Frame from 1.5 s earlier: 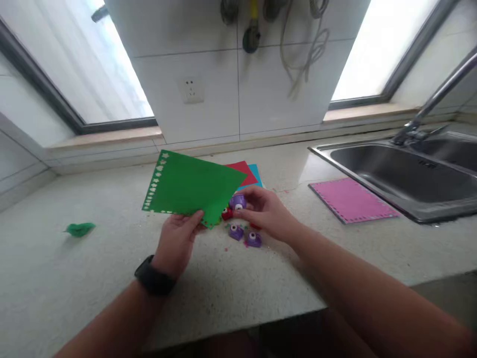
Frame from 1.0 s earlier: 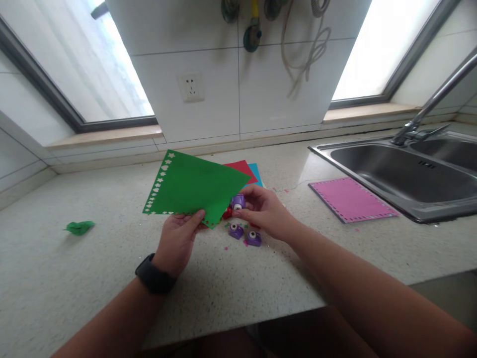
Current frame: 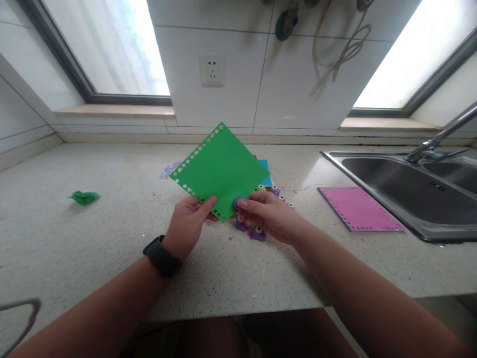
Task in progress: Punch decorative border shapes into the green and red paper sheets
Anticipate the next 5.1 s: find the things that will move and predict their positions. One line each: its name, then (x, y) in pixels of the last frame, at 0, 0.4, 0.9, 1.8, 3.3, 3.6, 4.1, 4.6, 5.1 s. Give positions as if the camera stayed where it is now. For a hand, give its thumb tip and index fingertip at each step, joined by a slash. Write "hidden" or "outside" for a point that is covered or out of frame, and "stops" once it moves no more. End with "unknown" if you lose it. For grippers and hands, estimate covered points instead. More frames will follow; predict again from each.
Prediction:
green paper sheet with punched border: (220, 171) (219, 169) (221, 168) (220, 168) (222, 189) (222, 189) (225, 187) (224, 190) (225, 182)
purple craft punch: (238, 204) (233, 208) (230, 211) (232, 210) (231, 211) (231, 211) (232, 211) (257, 203) (257, 205)
left hand: (219, 197)/(220, 200) (218, 196)/(218, 201) (217, 196)/(219, 198) (222, 198)/(221, 197) (221, 198)/(223, 196) (222, 198)/(223, 198) (223, 199)/(223, 201) (212, 194)/(216, 187) (214, 198)/(218, 190)
right hand: (236, 201)/(240, 210) (229, 207)/(233, 213) (226, 208)/(228, 215) (229, 206)/(234, 214) (228, 207)/(234, 214) (228, 207)/(233, 214) (229, 207)/(232, 211) (252, 202)/(260, 211) (254, 208)/(255, 211)

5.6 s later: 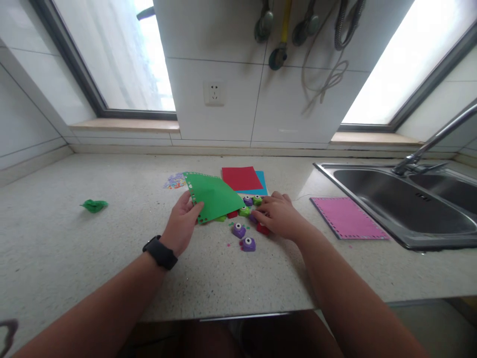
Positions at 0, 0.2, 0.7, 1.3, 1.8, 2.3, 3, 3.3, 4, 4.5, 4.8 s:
green paper sheet with punched border: (212, 196) (217, 195) (185, 188) (144, 200) (148, 203) (179, 197) (206, 164) (208, 165) stops
cluster of colorful craft punches: (245, 217) (245, 217) (245, 217) (253, 211) (253, 212) (248, 212) (250, 214) (247, 216) (251, 224) (250, 234) (249, 235)
left hand: (207, 202)/(204, 188) (206, 202)/(206, 194) (181, 198)/(174, 193) (142, 218)/(136, 212) (145, 218)/(141, 209) (169, 212)/(165, 204) (201, 176)/(195, 171) (204, 176)/(199, 171) stops
right hand: (253, 213)/(256, 219) (263, 202)/(263, 210) (263, 261)/(250, 236) (222, 248)/(219, 220) (204, 223)/(216, 203) (271, 196)/(266, 180) (273, 189)/(261, 187) (263, 204)/(252, 198) (238, 214)/(225, 201) (244, 228)/(229, 212) unknown

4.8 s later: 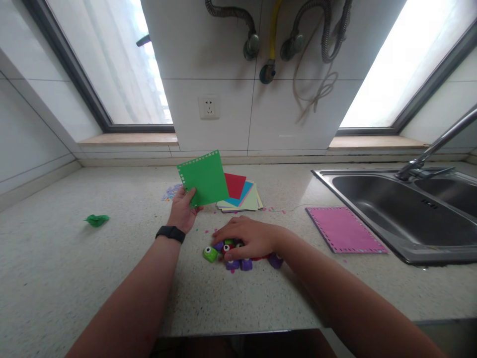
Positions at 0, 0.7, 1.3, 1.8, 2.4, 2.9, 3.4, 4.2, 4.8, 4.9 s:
green paper sheet with punched border: (203, 179) (206, 180) (219, 186) (224, 191) (233, 190) (235, 186) (234, 190) (236, 186) (230, 184) (229, 183)
left hand: (197, 189)/(194, 185) (201, 190)/(197, 185) (210, 194)/(207, 187) (217, 201)/(213, 191) (223, 203)/(225, 197) (225, 204)/(224, 207) (222, 202)/(222, 211) (216, 200)/(221, 211) (224, 202)/(221, 212) (222, 201)/(220, 211)

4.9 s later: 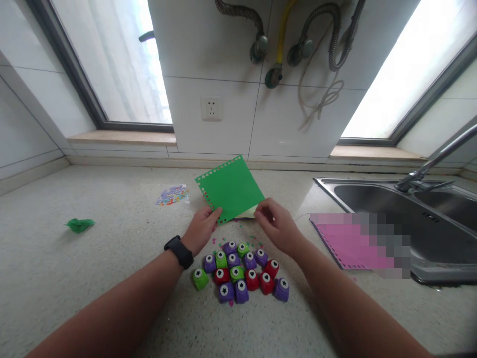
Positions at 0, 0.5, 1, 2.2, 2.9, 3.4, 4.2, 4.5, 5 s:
green paper sheet with punched border: (230, 189) (228, 188) (221, 181) (221, 180) (222, 181) (229, 184) (232, 189) stops
purple craft punch: (230, 248) (232, 241) (262, 201) (244, 219) (244, 216) (245, 216) (241, 221) stops
left hand: (223, 208)/(219, 220) (222, 207)/(219, 219) (221, 205)/(217, 216) (227, 210)/(222, 222) (228, 212)/(222, 225) (229, 213)/(224, 224) (232, 217)/(227, 227) (233, 217)/(226, 230) (233, 216)/(226, 231)
right hand: (256, 214)/(257, 215) (233, 240)/(231, 240) (265, 205)/(264, 194) (239, 228)/(249, 218) (240, 224)/(250, 215) (244, 217)/(242, 220) (239, 221)/(239, 227) stops

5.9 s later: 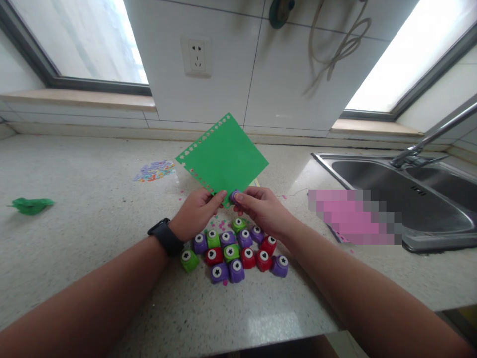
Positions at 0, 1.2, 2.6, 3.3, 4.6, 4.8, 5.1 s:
green paper sheet with punched border: (224, 159) (223, 158) (214, 154) (216, 158) stops
purple craft punch: (235, 198) (236, 200) (239, 206) stops
green craft punch: (239, 225) (239, 225) (239, 225) (239, 225) (244, 204) (252, 186) (261, 174)
left hand: (226, 192)/(219, 209) (228, 195)/(221, 211) (218, 185)/(217, 200) stops
right hand: (233, 195)/(235, 204) (232, 199)/(235, 201) (238, 205)/(237, 205) (246, 204)/(242, 206) (244, 201)/(241, 200) (255, 182)/(255, 184) (263, 177)/(267, 170)

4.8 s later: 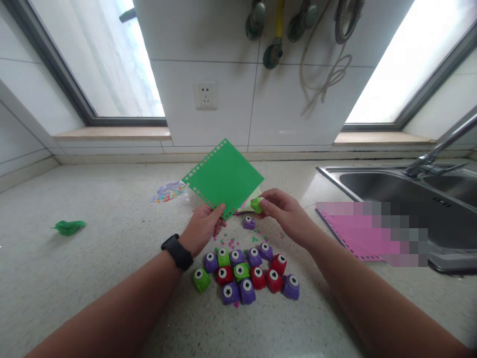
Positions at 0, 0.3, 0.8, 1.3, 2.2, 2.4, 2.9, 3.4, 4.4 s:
green craft punch: (257, 205) (265, 193) (269, 192) (268, 194) (261, 199) (258, 202) (257, 202) (255, 204) (251, 210)
left hand: (227, 204)/(227, 219) (227, 205)/(226, 222) (227, 205)/(226, 224) (229, 205)/(225, 221) (228, 206)/(226, 224) (229, 207)/(227, 224) (232, 210)/(228, 227) stops
right hand: (260, 202)/(260, 203) (266, 197)/(271, 189) (264, 199)/(269, 189) (261, 201)/(269, 194) (257, 203)/(259, 197) (256, 205)/(254, 198) (256, 203)/(255, 201) (255, 206)/(252, 202) (250, 210)/(248, 214)

